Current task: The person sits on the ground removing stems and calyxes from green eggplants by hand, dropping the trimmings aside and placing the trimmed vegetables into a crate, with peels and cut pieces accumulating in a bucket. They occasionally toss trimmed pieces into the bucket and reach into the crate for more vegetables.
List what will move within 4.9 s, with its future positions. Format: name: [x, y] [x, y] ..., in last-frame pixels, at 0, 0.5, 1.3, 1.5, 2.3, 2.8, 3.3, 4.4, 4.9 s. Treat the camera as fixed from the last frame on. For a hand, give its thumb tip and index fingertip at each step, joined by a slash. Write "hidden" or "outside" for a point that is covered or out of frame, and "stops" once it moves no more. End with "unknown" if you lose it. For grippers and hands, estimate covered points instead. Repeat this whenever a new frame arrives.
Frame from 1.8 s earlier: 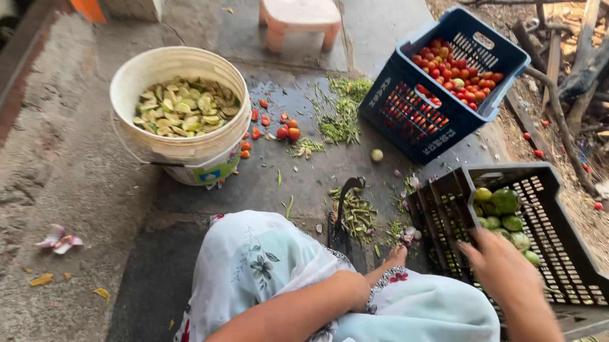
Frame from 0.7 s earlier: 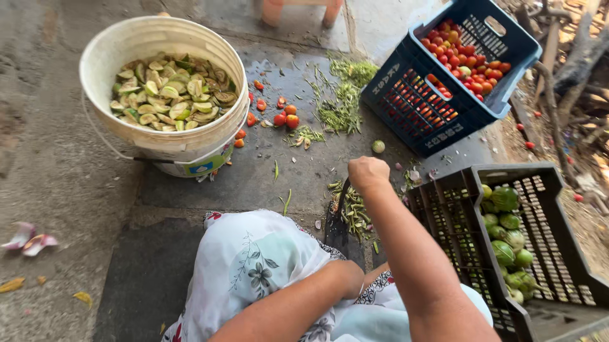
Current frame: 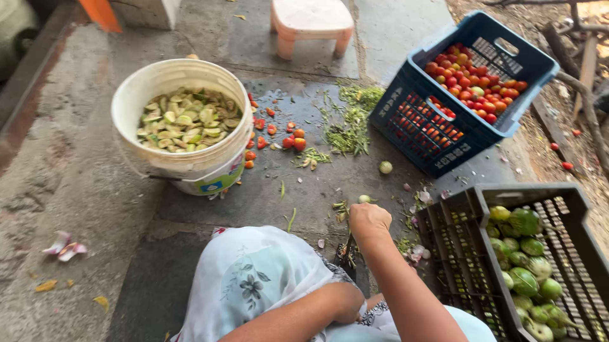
small pale green eggplant: [364, 199] [364, 199] [366, 247] [353, 248] [346, 231] [355, 235] [360, 236] [355, 222] [349, 233]
left hand: [354, 321]/[349, 312] [351, 262]/[343, 260] [350, 252]/[346, 236] [355, 255]/[356, 243] [341, 240]/[343, 227] [349, 245]/[351, 230] [353, 244]/[356, 229] [350, 225]/[352, 215] [342, 223]/[348, 222]
right hand: [360, 218]/[358, 217] [394, 212]/[394, 207] [370, 257]/[368, 250] [356, 258]/[353, 250] [359, 237]/[358, 233] [356, 246]/[355, 234] [360, 247]/[358, 234] [355, 232]/[355, 219] [355, 238]/[353, 231]

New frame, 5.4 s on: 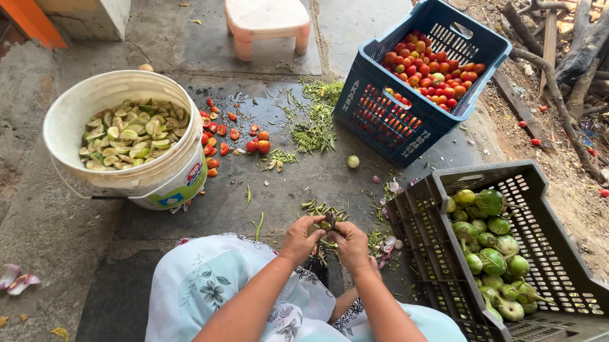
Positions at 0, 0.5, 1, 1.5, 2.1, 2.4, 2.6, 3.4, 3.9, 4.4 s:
small pale green eggplant: [324, 226] [322, 231] [325, 233] [322, 235] [323, 245] [317, 242] [321, 237] [320, 233] stops
left hand: [323, 232]/[323, 218] [318, 236]/[319, 229] [320, 237]/[321, 229] [320, 236]/[320, 230] [321, 247]/[319, 245] [313, 243]/[320, 230] [315, 241]/[319, 231] [317, 237]/[318, 233] stops
right hand: [331, 233]/[329, 226] [328, 237]/[325, 235] [329, 238]/[327, 232] [327, 237]/[324, 233] [324, 242]/[323, 238] [328, 238]/[329, 233] [326, 241]/[326, 232] [325, 238]/[325, 236] [324, 239]/[324, 235] [326, 236]/[325, 230]

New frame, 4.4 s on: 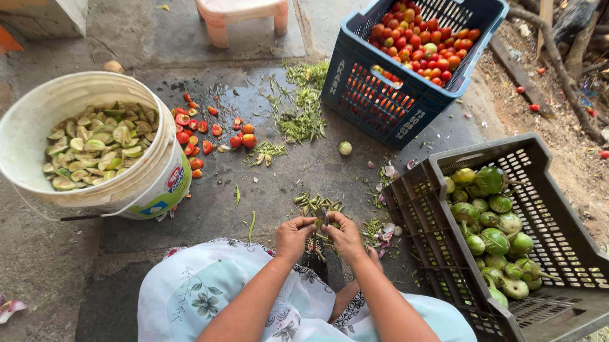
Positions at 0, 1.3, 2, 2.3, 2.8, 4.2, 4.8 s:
round pale green eggplant: [344, 147] [344, 147] [356, 174] [361, 188] [325, 233] [317, 225] [315, 225]
left hand: [315, 226]/[316, 219] [121, 108]/[137, 103] [139, 141]/[117, 136] [153, 143]/[130, 128] [325, 242]/[320, 219] [314, 233]/[316, 214] [311, 231]/[311, 218]
right hand: [323, 226]/[322, 220] [370, 187]/[374, 175] [343, 170]/[346, 154] [358, 195]/[361, 187] [331, 224]/[326, 222] [321, 235]/[319, 217] [321, 232]/[317, 221]

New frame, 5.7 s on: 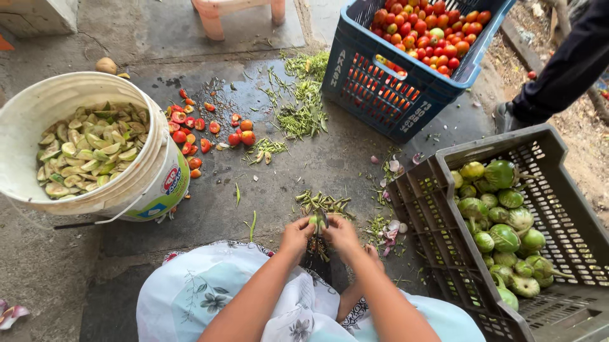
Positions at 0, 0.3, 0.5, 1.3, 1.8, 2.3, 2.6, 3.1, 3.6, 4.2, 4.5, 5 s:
round pale green eggplant: [317, 222] [314, 227] [323, 219] [318, 221] [321, 221] [320, 221] [319, 228] [323, 221] [318, 230] [315, 240] [318, 229] [320, 223]
left hand: [316, 222]/[318, 215] [307, 222]/[312, 214] [318, 228]/[317, 218] [316, 223]/[318, 218] [319, 227]/[318, 216] [317, 228]/[316, 219] [317, 224]/[317, 218] [318, 225]/[318, 216] [315, 224]/[316, 228] [311, 243]/[315, 226] [316, 237]/[314, 221] [315, 228]/[318, 215]
right hand: [321, 225]/[319, 217] [328, 226]/[326, 212] [324, 229]/[324, 211] [326, 226]/[323, 225] [326, 228]/[324, 220] [325, 228]/[322, 222] [322, 232]/[320, 227] [327, 225]/[327, 214] [320, 227]/[319, 222] [321, 237]/[322, 229] [322, 236]/[323, 227] [325, 230]/[327, 223]

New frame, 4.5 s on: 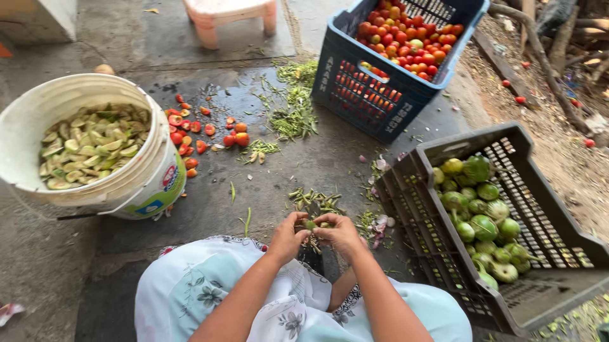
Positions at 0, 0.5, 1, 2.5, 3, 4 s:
left hand: [308, 233]/[306, 218] [307, 223]/[309, 211] [309, 221]/[311, 218] [309, 215]/[307, 204] [309, 224]/[309, 212] [306, 228]/[310, 230]
right hand: [314, 231]/[314, 223] [317, 226]/[319, 220] [315, 230]/[315, 227] [315, 218]/[314, 213] [317, 224]/[317, 213] [311, 234]/[312, 230]

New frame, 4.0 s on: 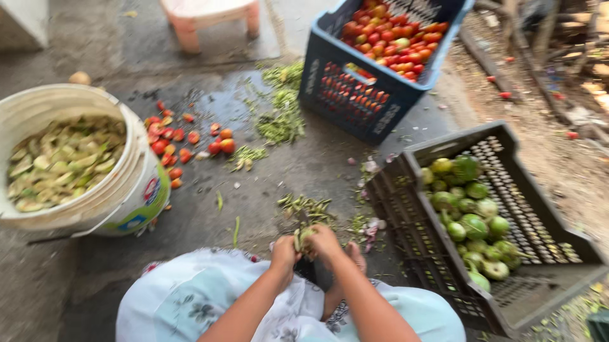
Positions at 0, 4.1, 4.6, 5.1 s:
right hand: [302, 238]/[303, 233] [404, 213]/[402, 203] [436, 278]/[437, 256] [435, 275]/[440, 257]

